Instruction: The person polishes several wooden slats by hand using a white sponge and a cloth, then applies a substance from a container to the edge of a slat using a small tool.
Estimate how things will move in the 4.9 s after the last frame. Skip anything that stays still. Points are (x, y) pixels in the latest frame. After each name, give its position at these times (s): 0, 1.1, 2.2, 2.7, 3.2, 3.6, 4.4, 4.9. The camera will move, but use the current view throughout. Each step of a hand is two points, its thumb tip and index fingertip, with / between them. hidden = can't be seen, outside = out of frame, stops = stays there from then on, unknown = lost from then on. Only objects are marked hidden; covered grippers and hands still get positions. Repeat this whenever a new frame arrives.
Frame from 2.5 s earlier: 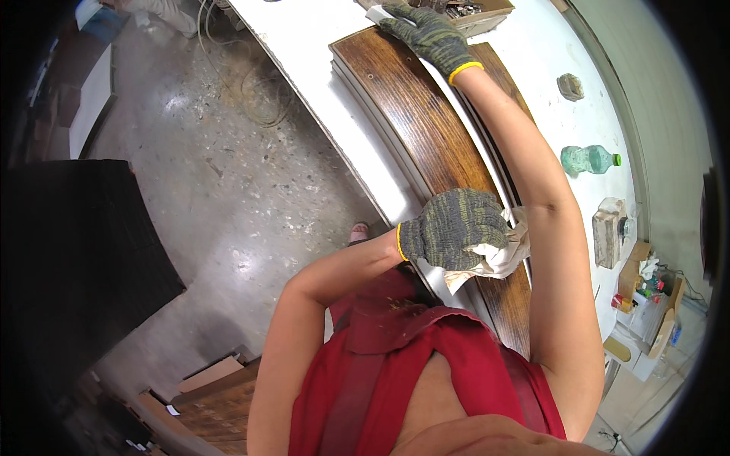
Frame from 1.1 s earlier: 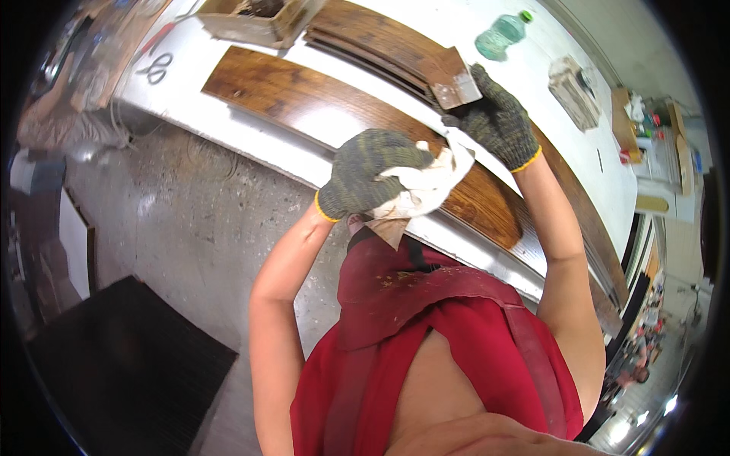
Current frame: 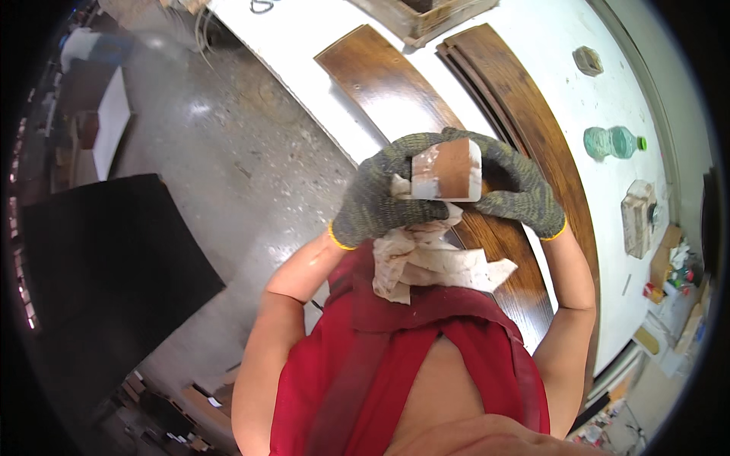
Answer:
stained white cloth: (424, 258) (324, 154) (299, 72) (322, 55) (319, 67) stops
white sponge block smeared with brown paste: (447, 171) (379, 124) (337, 31) (365, 8) (381, 9) stops
left hand: (437, 209)/(430, 142) (354, 144)/(374, 105) (331, 58)/(319, 7) (361, 29)/outside (378, 30)/outside stops
right hand: (473, 205)/(458, 134) outside outside outside outside outside outside outside

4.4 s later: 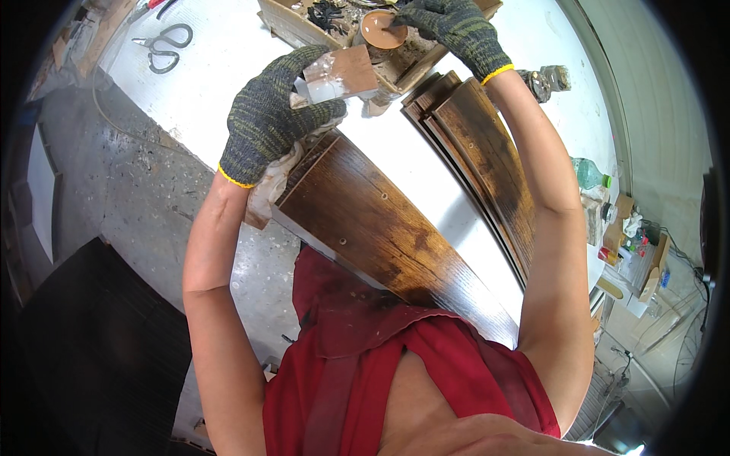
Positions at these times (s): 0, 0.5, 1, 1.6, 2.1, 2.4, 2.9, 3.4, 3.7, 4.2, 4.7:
stained white cloth: (274, 180) (274, 178) (290, 156) (305, 138) (308, 135) (314, 133) (319, 130) (324, 119) (324, 123) stops
white sponge block smeared with brown paste: (339, 74) (337, 74) (354, 53) (349, 49) (359, 36) (361, 34) (364, 32) (360, 30) (365, 27) (367, 31) (368, 37)
small metal putty knife: (394, 27) (393, 31) (398, 36) (407, 37) (426, 16) (396, 36) (415, 37) (399, 43) (408, 38) (420, 25) (397, 40)
left hand: (339, 110)/(316, 54) (335, 110)/(315, 55) (351, 90)/(329, 34) (368, 79)/(336, 24) (368, 69)/(342, 18) (371, 69)/(343, 13) (369, 71)/(343, 15) (368, 65)/(344, 20) (377, 62)/(340, 8) (378, 68)/(339, 10) (378, 70)/(344, 15)
right hand: (405, 14)/(404, 17) (405, 19)/(406, 19) (432, 54)/(427, 33) (432, 66)/(428, 44) (444, 67)/(446, 39) (417, 86)/(416, 50) (421, 94)/(430, 56) (447, 78)/(431, 51) (450, 88)/(446, 60) (454, 72)/(442, 42) (438, 79)/(426, 51)

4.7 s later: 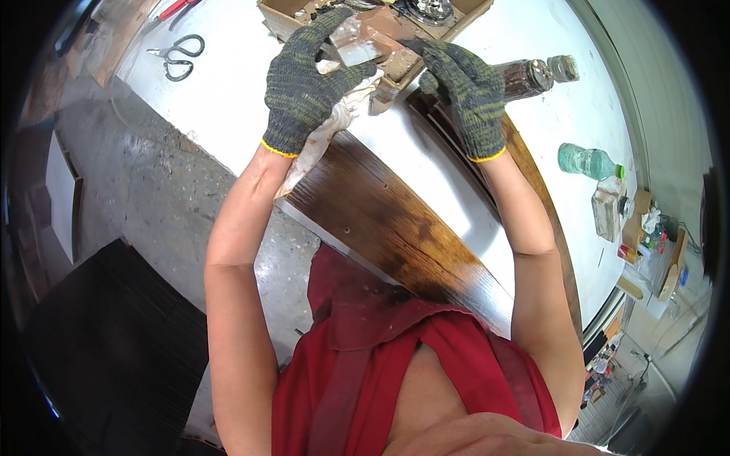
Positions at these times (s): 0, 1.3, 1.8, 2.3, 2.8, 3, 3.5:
white sponge block smeared with brown paste: (365, 38) (358, 37) (350, 40) stops
small metal putty knife: (395, 39) (410, 23) (406, 33) (418, 21) (405, 26) (387, 36) (379, 49)
left hand: (376, 69)/(342, 19) (365, 70)/(335, 26) (362, 72)/(331, 27) stops
right hand: (438, 74)/(422, 47) (446, 58)/(437, 37) (441, 43)/(438, 31) (459, 55)/(446, 33) (418, 75)/(418, 39) (419, 72)/(407, 44) (434, 76)/(410, 50)

